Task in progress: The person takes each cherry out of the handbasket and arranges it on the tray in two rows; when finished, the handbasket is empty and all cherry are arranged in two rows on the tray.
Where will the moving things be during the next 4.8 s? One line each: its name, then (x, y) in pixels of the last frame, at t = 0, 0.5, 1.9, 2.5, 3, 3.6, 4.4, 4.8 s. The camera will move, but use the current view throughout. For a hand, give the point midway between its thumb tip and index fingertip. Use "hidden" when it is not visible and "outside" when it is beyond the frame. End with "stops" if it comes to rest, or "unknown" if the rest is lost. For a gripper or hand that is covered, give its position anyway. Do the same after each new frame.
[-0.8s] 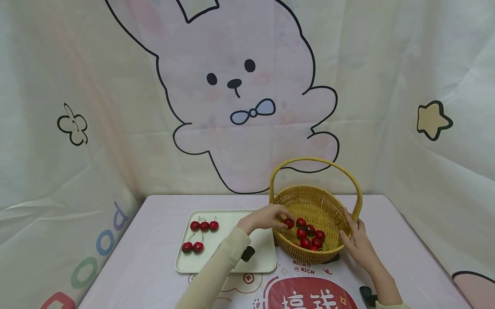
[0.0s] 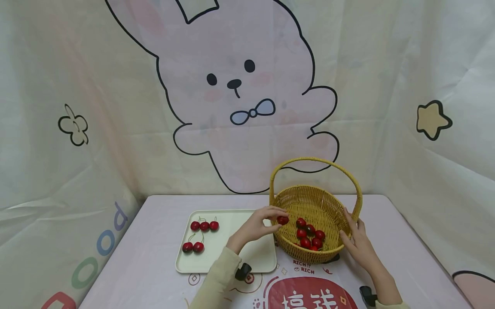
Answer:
red cherry: (282, 220) (273, 226) (237, 232) (222, 235) (213, 241) (211, 245) stops
left hand: (288, 223) (280, 230) (242, 235) (228, 238) (219, 244) (216, 249) stops

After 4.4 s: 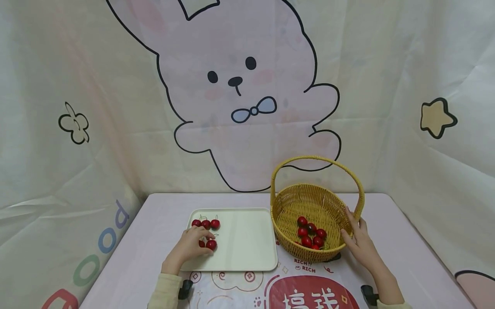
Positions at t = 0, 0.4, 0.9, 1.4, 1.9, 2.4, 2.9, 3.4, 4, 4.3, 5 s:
left hand: (216, 248) (216, 247) (224, 241) (246, 239) (273, 235) (292, 226) (301, 222) (305, 221) stops

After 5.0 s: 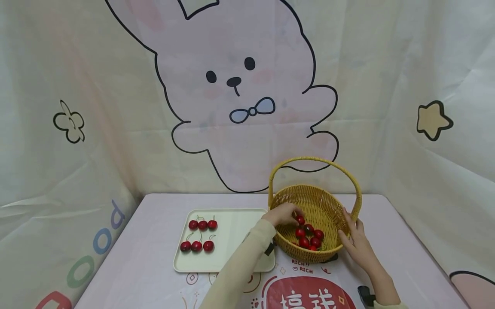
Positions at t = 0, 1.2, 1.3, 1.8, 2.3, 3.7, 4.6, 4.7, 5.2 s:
red cherry: (300, 221) (298, 219) (296, 220) (286, 223) (269, 221) (226, 221) (222, 223) stops
left hand: (305, 223) (304, 221) (302, 222) (292, 225) (274, 223) (231, 224) (227, 226) stops

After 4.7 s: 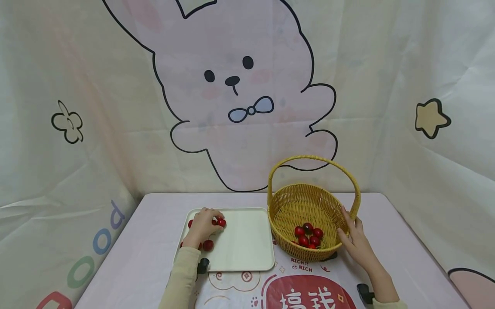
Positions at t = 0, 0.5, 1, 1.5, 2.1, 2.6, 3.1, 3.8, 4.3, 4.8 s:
left hand: (226, 225) (226, 223) (228, 220) (246, 218) (276, 224) (295, 226) (301, 226) (306, 231) stops

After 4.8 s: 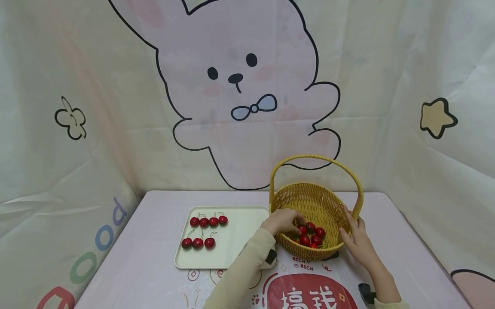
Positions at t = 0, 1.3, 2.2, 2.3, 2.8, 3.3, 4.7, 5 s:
red cherry: (302, 229) (299, 214) (288, 214) (287, 215) (275, 221) (262, 224) (229, 233) (224, 235)
left hand: (308, 231) (305, 217) (295, 217) (293, 217) (282, 223) (267, 227) (234, 237) (228, 239)

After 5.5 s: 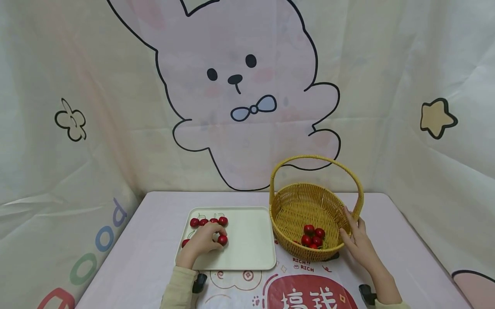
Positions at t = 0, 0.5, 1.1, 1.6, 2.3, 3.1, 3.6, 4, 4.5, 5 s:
left hand: (226, 244) (225, 246) (224, 247) (225, 246) (239, 238) (289, 231) (310, 230) (314, 228) stops

